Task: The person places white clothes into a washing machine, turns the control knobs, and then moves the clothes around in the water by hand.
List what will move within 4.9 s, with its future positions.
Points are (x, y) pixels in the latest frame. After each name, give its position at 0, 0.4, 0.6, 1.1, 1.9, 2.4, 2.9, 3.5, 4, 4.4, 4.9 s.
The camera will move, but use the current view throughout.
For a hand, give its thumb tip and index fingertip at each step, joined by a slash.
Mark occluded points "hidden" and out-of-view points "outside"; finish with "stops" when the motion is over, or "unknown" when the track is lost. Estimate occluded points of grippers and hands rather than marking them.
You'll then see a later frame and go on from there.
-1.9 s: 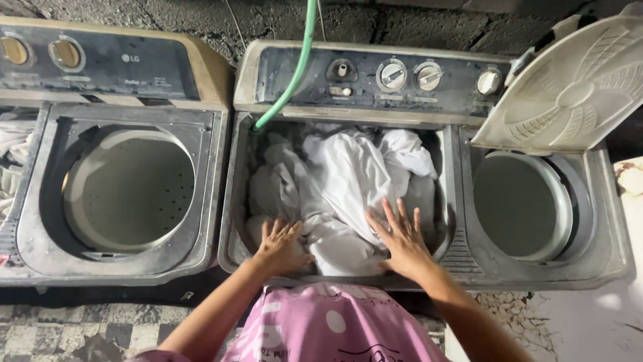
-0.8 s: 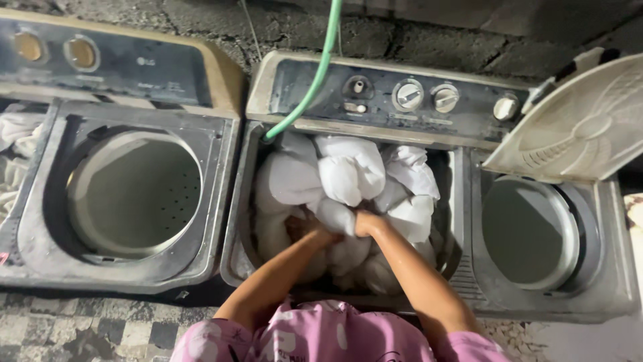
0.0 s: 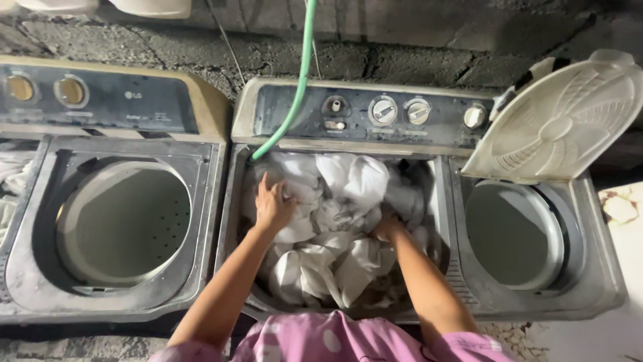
bundle of wet white clothes: (340, 223) (347, 205) (354, 207) (356, 204) (350, 184) (355, 189) (348, 198) (362, 198) (354, 202) stops
left hand: (291, 200)/(281, 182) (344, 234)/(321, 222) (354, 223)/(342, 219) (316, 186)/(294, 177) (350, 217)/(332, 207) (316, 163)/(309, 146) (330, 193)/(314, 168) (333, 214)/(302, 202) (332, 190)/(325, 163) (335, 178)/(331, 160) (325, 177)/(302, 150)
right hand: (363, 235)/(374, 207) (366, 235)/(373, 216) (364, 246)/(370, 231) (368, 186)/(390, 160) (368, 224)/(376, 219) (346, 202)/(347, 198) (393, 196)/(403, 170) (364, 238)/(369, 237) (376, 228)/(392, 195) (328, 215)/(337, 203) (324, 227)/(323, 227)

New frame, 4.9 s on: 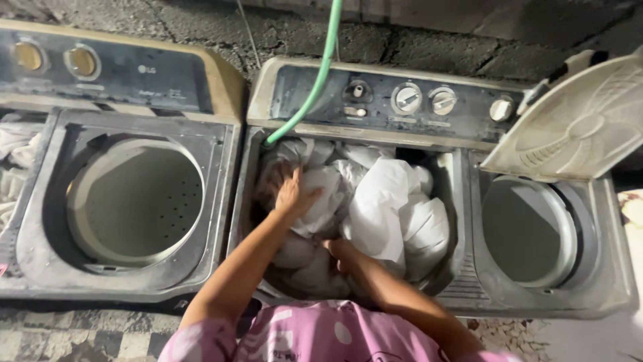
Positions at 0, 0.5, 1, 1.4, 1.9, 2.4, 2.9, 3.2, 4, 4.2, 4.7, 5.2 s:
bundle of wet white clothes: (352, 213) (348, 226) (345, 215) (341, 208) (337, 219) (342, 221) (352, 215) (359, 223) (347, 223) (348, 218) (343, 224) (353, 225)
left hand: (322, 191)/(298, 162) (305, 192)/(295, 180) (311, 222)/(304, 218) (338, 259)/(341, 251) (285, 195)/(292, 176) (318, 256)/(316, 248) (380, 256)/(379, 255) (332, 193)/(335, 186) (309, 215)/(302, 210) (325, 243)/(323, 242) (372, 275)/(375, 275) (309, 193)/(304, 168)
right hand: (320, 241)/(319, 239) (357, 259)/(372, 242) (333, 233)/(337, 221) (360, 206)/(364, 199) (351, 255)/(370, 230) (346, 232)/(366, 208) (380, 189)/(397, 171) (330, 209)/(339, 184) (387, 237)/(380, 234) (394, 211)/(389, 211) (402, 199)/(392, 191) (366, 247)/(402, 219)

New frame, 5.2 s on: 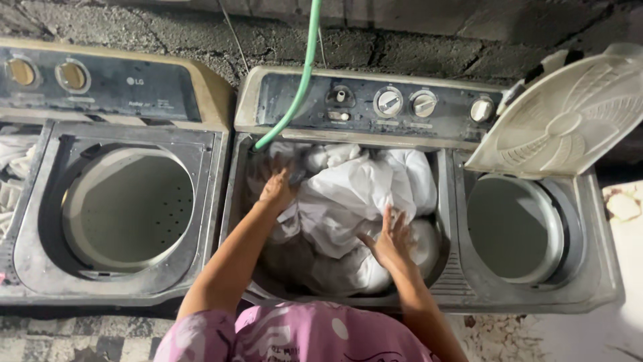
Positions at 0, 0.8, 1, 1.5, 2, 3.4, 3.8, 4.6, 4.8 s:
bundle of wet white clothes: (345, 213) (327, 235) (325, 241) (334, 246) (349, 246) (370, 214) (353, 212) (371, 212) (370, 212)
left hand: (298, 187)/(291, 161) (309, 293)/(296, 270) (327, 264)/(296, 240) (332, 246)/(315, 225) (321, 236)/(314, 219) (367, 226)/(341, 205) (365, 221)/(338, 205) (348, 220)/(350, 208) (343, 239)/(334, 216)
right hand: (359, 233)/(392, 202) (356, 225)/(358, 205) (369, 229)/(367, 222) (350, 286)/(350, 281) (382, 266)/(385, 234) (381, 192)/(387, 176) (380, 216)/(384, 204) (387, 222)/(393, 207) (372, 201)/(362, 172)

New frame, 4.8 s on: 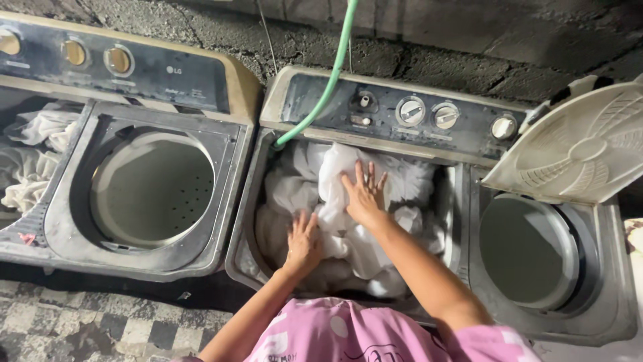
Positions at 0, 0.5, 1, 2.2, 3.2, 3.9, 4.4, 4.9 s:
bundle of wet white clothes: (350, 216) (346, 216) (352, 218) (344, 202) (318, 226) (331, 211) (322, 214) (310, 226)
left hand: (319, 240)/(314, 215) (315, 235)/(287, 210) (348, 232)/(329, 200) (322, 219)/(299, 191) (287, 210)/(275, 191) (314, 237)/(306, 238) (311, 193)/(311, 179) (287, 191)/(278, 183)
right hand: (352, 205)/(346, 174) (372, 195)/(372, 187) (367, 265)/(370, 258) (370, 224)/(373, 221) (343, 286)/(370, 242) (343, 216)/(357, 192) (356, 214)/(368, 190) (305, 267)/(337, 247)

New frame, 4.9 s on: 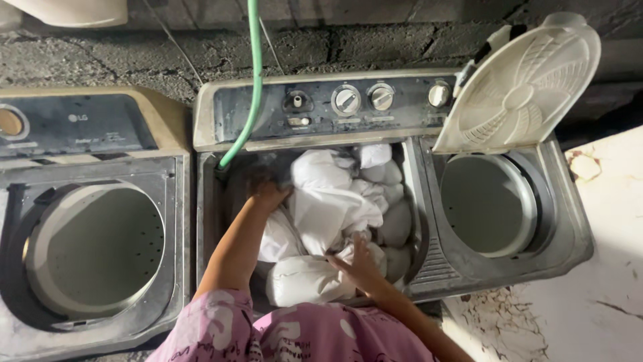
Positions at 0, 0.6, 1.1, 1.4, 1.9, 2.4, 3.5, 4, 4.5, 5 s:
bundle of wet white clothes: (325, 221) (330, 223) (329, 208) (335, 202) (333, 201) (335, 203) (342, 194) (340, 192) (353, 181) (369, 174)
left hand: (294, 191)/(282, 184) (296, 239)/(291, 251) (341, 251)/(341, 253) (282, 184)/(284, 165) (283, 221)/(279, 220) (364, 255)/(357, 263) (320, 226)/(307, 223) (355, 244)/(354, 238) (334, 191)/(308, 187) (341, 163)/(322, 154)
right hand: (331, 263)/(357, 236) (321, 233)/(342, 208) (351, 200)/(343, 178) (341, 220)/(351, 187) (333, 194)/(351, 196) (347, 185)/(347, 181) (361, 220)/(390, 216) (360, 163)/(372, 161) (369, 200)/(383, 180) (419, 210)/(424, 193)

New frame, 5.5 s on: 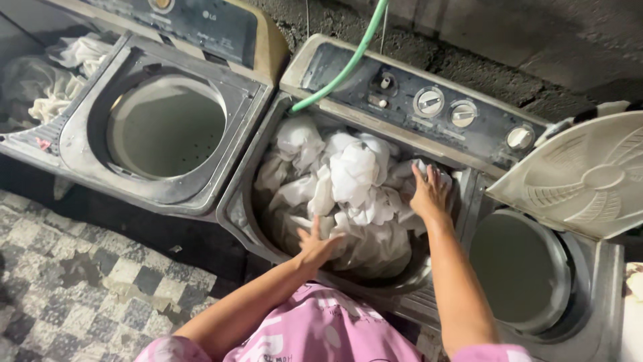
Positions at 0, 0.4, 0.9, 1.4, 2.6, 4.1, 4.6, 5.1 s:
bundle of wet white clothes: (350, 199) (341, 198) (325, 212) (332, 204) (342, 204) (350, 208) (356, 217) (357, 228)
left hand: (343, 232)/(314, 211) (346, 211)/(325, 192) (303, 199)/(305, 192) (297, 199)/(294, 178) (330, 183)/(324, 159) (319, 221)/(311, 199) (318, 225)/(308, 201) (320, 223)/(314, 192)
right hand: (407, 196)/(415, 169) (388, 232)/(396, 226) (313, 275)/(318, 272) (407, 201)/(413, 175) (396, 214)/(415, 195) (370, 224)/(372, 222) (385, 264)/(406, 244) (361, 260)/(374, 232)

